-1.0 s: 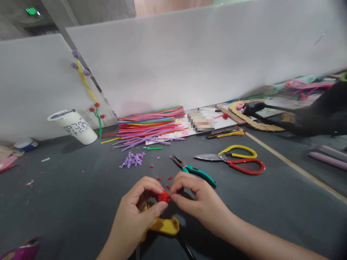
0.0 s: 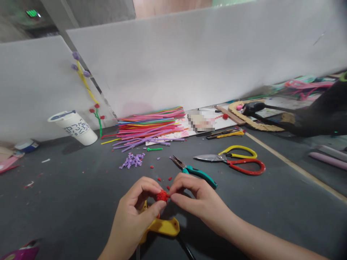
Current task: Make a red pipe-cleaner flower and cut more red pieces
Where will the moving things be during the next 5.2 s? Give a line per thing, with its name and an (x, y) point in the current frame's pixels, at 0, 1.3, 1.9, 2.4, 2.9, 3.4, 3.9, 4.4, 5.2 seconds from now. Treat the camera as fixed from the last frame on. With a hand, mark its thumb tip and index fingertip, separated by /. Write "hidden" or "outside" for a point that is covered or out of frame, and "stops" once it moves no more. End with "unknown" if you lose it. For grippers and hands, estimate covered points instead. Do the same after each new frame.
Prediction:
red pipe-cleaner flower with green stem: (162, 196) (147, 185) (126, 178) (130, 181) (136, 183) stops
yellow hot glue gun: (157, 225) (144, 222) (152, 226) (180, 215) (187, 216) stops
left hand: (163, 201)/(161, 198) (147, 187)/(145, 178) (123, 176)/(128, 171) (126, 178)/(134, 172) (134, 181)/(141, 175) stops
right hand: (173, 197)/(172, 202) (158, 237)/(156, 218) (164, 229)/(158, 222) (171, 233)/(174, 226) (174, 216)/(187, 229) (173, 216)/(182, 225) (174, 217)/(182, 222) (173, 214)/(185, 226) (173, 218)/(188, 229)

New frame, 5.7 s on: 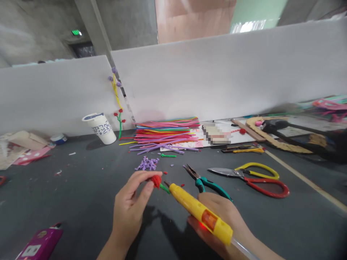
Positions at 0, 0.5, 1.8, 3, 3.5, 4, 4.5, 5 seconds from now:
red pipe-cleaner flower with green stem: (157, 181) (152, 177) (176, 195) (182, 198) (182, 199) (181, 197) (183, 200) (180, 198)
yellow hot glue gun: (201, 212) (160, 222) (172, 228) stops
small red pipe-cleaner piece: (182, 196) (182, 196) (188, 199) (187, 199) hidden hidden hidden hidden
left hand: (152, 179)/(157, 174) (147, 175)/(151, 171) (175, 192)/(178, 189) (180, 194)/(183, 191) (181, 195)/(183, 192) (180, 194)/(181, 191) (182, 198)/(182, 195) (177, 203)/(179, 196)
right hand: (191, 214)/(203, 225) (175, 232)/(164, 217) (193, 199)/(189, 205) (191, 205)/(188, 207) (191, 205)/(188, 210) (193, 206)/(189, 207) (193, 207)/(189, 210) (194, 204)/(190, 204)

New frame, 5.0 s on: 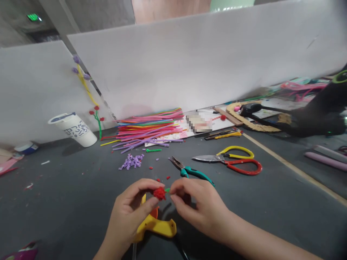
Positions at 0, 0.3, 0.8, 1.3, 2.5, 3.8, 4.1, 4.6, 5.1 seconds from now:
red pipe-cleaner flower with green stem: (160, 194) (163, 195) (164, 196) (164, 196) (164, 195) (127, 172) (135, 180) (153, 201) (137, 191)
yellow hot glue gun: (152, 225) (152, 225) (152, 225) (152, 225) (152, 225) (156, 234) (198, 178) (192, 191) (198, 179)
left hand: (157, 199)/(159, 191) (159, 201)/(163, 195) (161, 202)/(165, 195) (161, 201)/(166, 196) (161, 200)/(164, 194) (123, 174)/(124, 168) (131, 181)/(134, 172) (148, 200)/(157, 185) (134, 188)/(142, 191)
right hand: (173, 197)/(169, 198) (173, 195)/(170, 197) (173, 194)/(171, 198) (172, 195)/(171, 199) (170, 194)/(169, 198) (167, 241)/(168, 238) (172, 191)/(174, 190) (169, 202)/(179, 197) (178, 191)/(181, 194)

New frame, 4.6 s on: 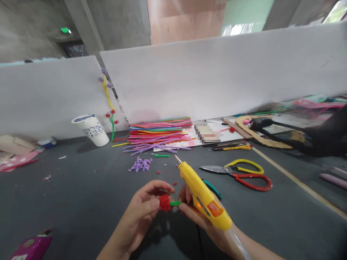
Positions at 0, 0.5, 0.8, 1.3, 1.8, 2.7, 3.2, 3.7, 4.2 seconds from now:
red pipe-cleaner flower with green stem: (165, 203) (152, 191) (144, 190) (148, 192) (148, 193) (147, 192) (147, 193) (148, 192) (123, 177)
yellow hot glue gun: (203, 196) (209, 186) (204, 213) (203, 217) (202, 220) (202, 222) (201, 222) (200, 220) (185, 210)
left hand: (162, 200)/(169, 188) (150, 189)/(156, 192) (140, 184)/(148, 195) (144, 187)/(152, 197) (146, 187)/(153, 198) (145, 187)/(153, 198) (144, 188)/(152, 198) (145, 186)/(154, 197) (118, 175)/(128, 175)
right hand: (180, 206)/(189, 202) (189, 196)/(191, 199) (186, 225)/(194, 230) (182, 227)/(195, 238) (181, 225)/(195, 236) (180, 228)/(191, 236) (185, 222)/(194, 235) (184, 221)/(196, 233) (182, 214)/(185, 215)

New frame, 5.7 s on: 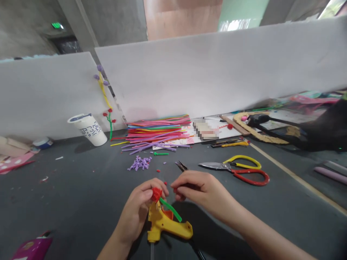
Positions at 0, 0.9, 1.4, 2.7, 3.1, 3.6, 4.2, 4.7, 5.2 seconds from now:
red pipe-cleaner flower with green stem: (157, 194) (168, 202) (168, 200) (168, 192) (162, 189) (170, 197) (175, 200) stops
small red pipe-cleaner piece: (172, 187) (174, 201) hidden hidden hidden hidden hidden hidden hidden
left hand: (154, 191)/(162, 201) (165, 197)/(171, 208) (166, 196)/(169, 208) (165, 190)/(167, 189) (160, 190)/(162, 185) (170, 202)/(171, 197) (173, 206)/(175, 200) stops
right hand: (181, 190)/(173, 193) (177, 206)/(175, 212) (178, 206)/(174, 211) (176, 194)/(174, 197) (182, 196)/(179, 203) (180, 193)/(178, 199) (184, 197)/(183, 200) (185, 198)/(182, 199) (183, 200)/(181, 201)

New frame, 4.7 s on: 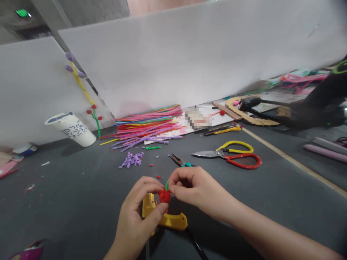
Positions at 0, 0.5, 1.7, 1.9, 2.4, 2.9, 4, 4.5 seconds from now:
red pipe-cleaner flower with green stem: (165, 196) (164, 197) (165, 199) (165, 199) (165, 199) (165, 199) (161, 199) (171, 185)
left hand: (164, 201)/(165, 196) (162, 201)/(165, 198) (161, 203)/(166, 199) (161, 203)/(166, 199) (160, 202)/(166, 199) (161, 203)/(166, 199) (155, 205)/(156, 192) (126, 176)/(125, 173)
right hand: (175, 192)/(172, 194) (174, 194)/(171, 196) (174, 194)/(172, 196) (174, 195)/(172, 197) (173, 195)/(173, 198) (174, 195)/(172, 197) (167, 193)/(162, 200) (175, 182)/(169, 189)

